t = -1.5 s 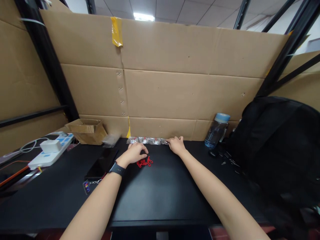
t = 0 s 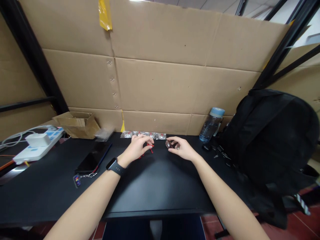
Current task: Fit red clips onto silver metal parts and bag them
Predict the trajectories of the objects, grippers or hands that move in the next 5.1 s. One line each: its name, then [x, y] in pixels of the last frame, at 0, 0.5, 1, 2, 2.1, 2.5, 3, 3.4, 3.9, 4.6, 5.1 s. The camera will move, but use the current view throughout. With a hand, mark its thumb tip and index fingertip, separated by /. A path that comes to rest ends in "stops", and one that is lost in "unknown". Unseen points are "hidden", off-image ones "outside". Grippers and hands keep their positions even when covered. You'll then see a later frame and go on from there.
silver metal disc: [169, 144] [160, 144] [159, 146] [160, 147] [160, 147] [160, 147] [162, 154] [164, 159] stops
silver metal disc: hidden hidden hidden hidden hidden hidden hidden hidden [178, 149] [168, 145] [161, 144]
small red clip: [151, 150] [157, 146] [156, 145] [157, 147] [157, 147] [160, 148] [163, 152] [164, 158] stops
small red clip: hidden hidden hidden hidden hidden hidden hidden [152, 152] [154, 145] [157, 145] [158, 145]
left hand: [152, 145]/[153, 144] [156, 146]/[156, 145] [155, 147]/[155, 148] [156, 146]/[154, 145] [156, 146]/[155, 144] [157, 145]/[156, 145] [161, 154]/[160, 148] [150, 152]/[153, 150] [152, 146]/[155, 145] [156, 144]/[157, 141] [158, 145]/[159, 142]
right hand: [170, 150]/[167, 140] [160, 154]/[161, 140] [158, 155]/[159, 142] [159, 155]/[163, 148] [160, 153]/[162, 148] [161, 148]/[162, 150] [165, 151]/[165, 153] [174, 150]/[172, 150] [180, 152]/[175, 147] [169, 150]/[166, 143] [161, 152]/[162, 140]

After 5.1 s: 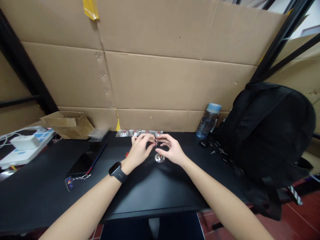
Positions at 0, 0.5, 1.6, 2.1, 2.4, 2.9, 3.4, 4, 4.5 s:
silver metal disc: [157, 143] [155, 143] [156, 144] [156, 143] [157, 144] [156, 144] [155, 153] [153, 154] [151, 155]
small red clip: [154, 143] [153, 144] [154, 144] [156, 143] [156, 144] [157, 143] [156, 151] [152, 151] [152, 154]
left hand: [154, 144]/[154, 140] [153, 144]/[154, 141] [154, 144]/[155, 144] [154, 143]/[155, 144] [154, 143]/[155, 144] [154, 142]/[155, 141] [156, 156]/[157, 151] [151, 151]/[152, 152] [147, 146]/[148, 142]
right hand: [157, 150]/[158, 138] [156, 151]/[157, 140] [156, 151]/[157, 140] [158, 147]/[159, 144] [158, 145]/[158, 145] [158, 146]/[159, 148] [160, 148]/[160, 150] [162, 158]/[158, 157] [167, 154]/[165, 155]

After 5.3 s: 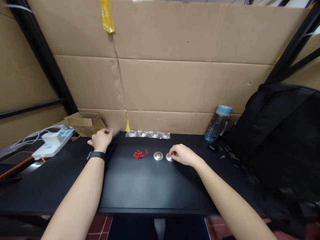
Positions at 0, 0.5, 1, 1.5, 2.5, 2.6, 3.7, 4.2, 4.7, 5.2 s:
silver metal disc: [170, 157] [170, 157] [170, 157] [170, 157] [169, 158] [169, 158] [165, 144] [166, 145] [174, 139] [179, 139]
silver metal disc: [158, 156] [158, 156] [158, 156] [158, 156] [160, 157] [160, 156] [163, 144] [165, 145] [172, 139] [177, 139]
small red clip: [171, 154] [171, 155] [171, 154] [171, 154] [170, 155] [170, 155] [168, 144] [169, 144] [175, 139] hidden
small red clip: [158, 155] [158, 155] [158, 155] [158, 155] [159, 155] [159, 154] [160, 143] [161, 144] [170, 139] [174, 137]
small clear plastic bag: [112, 132] [112, 132] [112, 131] [128, 134] [170, 140] [170, 140] [170, 140] [170, 140] [170, 140] [173, 142]
right hand: [173, 156]/[171, 157] [173, 156]/[170, 157] [173, 157]/[170, 157] [173, 156]/[170, 157] [173, 158]/[169, 157] [173, 158]/[169, 157] [168, 145]/[167, 145] [167, 146]/[166, 141] [175, 137]/[173, 134] [178, 137]/[178, 133]

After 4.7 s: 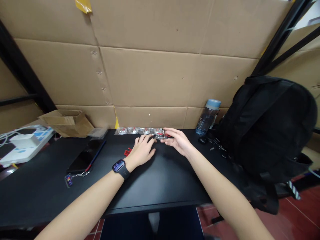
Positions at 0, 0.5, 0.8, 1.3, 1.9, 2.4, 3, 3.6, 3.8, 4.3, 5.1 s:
silver metal disc: [165, 134] [170, 134] [170, 134] [169, 135] [168, 136] [168, 136] [169, 142] [169, 152] [167, 149] [163, 148] [157, 147]
silver metal disc: [163, 134] [168, 134] [169, 134] [168, 134] [167, 136] [167, 136] [168, 143] [168, 153] [166, 149] [163, 148] [157, 148]
small red clip: [166, 135] hidden hidden hidden hidden [171, 135] [170, 141] [170, 150] [168, 147] [164, 146] hidden
small clear plastic bag: [159, 137] [164, 138] [165, 145] [166, 150] [161, 149] [159, 149] [160, 150] [159, 147] [159, 146] [158, 148] [157, 149]
left hand: [155, 149]/[156, 142] [160, 149]/[161, 140] [158, 150]/[158, 149] [161, 157]/[159, 159] [146, 154]/[162, 159] [149, 155]/[165, 157] [150, 156]/[164, 161] [148, 157]/[166, 160] [148, 158]/[166, 161] [148, 158]/[166, 159] [146, 152]/[157, 147]
right hand: [166, 132]/[164, 129] [170, 132]/[170, 128] [169, 134]/[169, 129] [167, 136]/[168, 131] [167, 137]/[167, 132] [166, 140]/[165, 133] [167, 148]/[163, 141] [169, 159]/[169, 155] [166, 157]/[166, 152] [163, 152]/[163, 144] [165, 143]/[162, 140]

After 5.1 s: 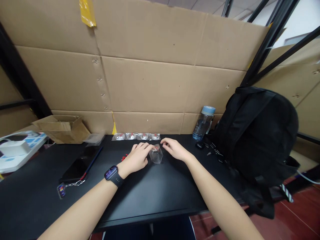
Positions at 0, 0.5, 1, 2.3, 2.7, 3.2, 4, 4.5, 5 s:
silver metal disc: [155, 153] [156, 148] [155, 149] [154, 151] [157, 152] [156, 149] [158, 146] [155, 147] [150, 137]
silver metal disc: [155, 154] [156, 149] [155, 150] [153, 152] [156, 153] [156, 150] [158, 147] [156, 148] [151, 138]
small clear plastic bag: [155, 155] [156, 148] [155, 148] [154, 151] [157, 151] [155, 148] [158, 146] [155, 147] [150, 138]
left hand: [145, 158]/[155, 152] [150, 150]/[150, 151] [147, 149]/[147, 144] [147, 154]/[152, 151] [147, 153]/[150, 145] [146, 152]/[149, 145] [149, 155]/[151, 155] [149, 157]/[152, 158] [151, 157]/[153, 159]
right hand: [163, 149]/[160, 146] [162, 149]/[162, 150] [162, 150]/[162, 142] [160, 152]/[156, 150] [162, 150]/[159, 143] [160, 151]/[156, 149] [161, 150]/[159, 146] [159, 150]/[156, 144] [153, 142]/[151, 136]

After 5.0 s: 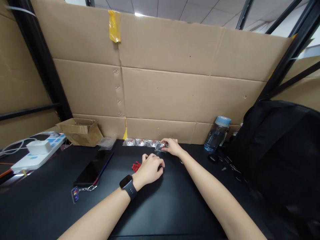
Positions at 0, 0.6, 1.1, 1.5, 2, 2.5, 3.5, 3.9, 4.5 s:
silver metal disc: [161, 146] [162, 143] hidden hidden hidden hidden [169, 145] stops
silver metal disc: hidden hidden [184, 160] [184, 160] hidden hidden [184, 161] [184, 161] [173, 157]
small red clip: hidden hidden hidden hidden hidden hidden [149, 164] [153, 159] [156, 156]
small clear plastic bag: [161, 146] [161, 143] [160, 143] [158, 143] [159, 142] [159, 142] [169, 145] stops
left hand: [161, 168]/[164, 170] [158, 165]/[160, 164] [159, 167]/[161, 165] [159, 167]/[161, 165] [159, 168]/[161, 166] [156, 164]/[159, 162] [148, 163]/[149, 165] [153, 161]/[153, 162] [157, 157]/[157, 154]
right hand: [163, 150]/[161, 144] [161, 145]/[161, 143] [157, 146]/[161, 143] [157, 146]/[158, 140] [162, 145]/[156, 141] [161, 142]/[158, 140] [185, 165]/[180, 157] [186, 165]/[181, 157] [174, 163]/[171, 153]

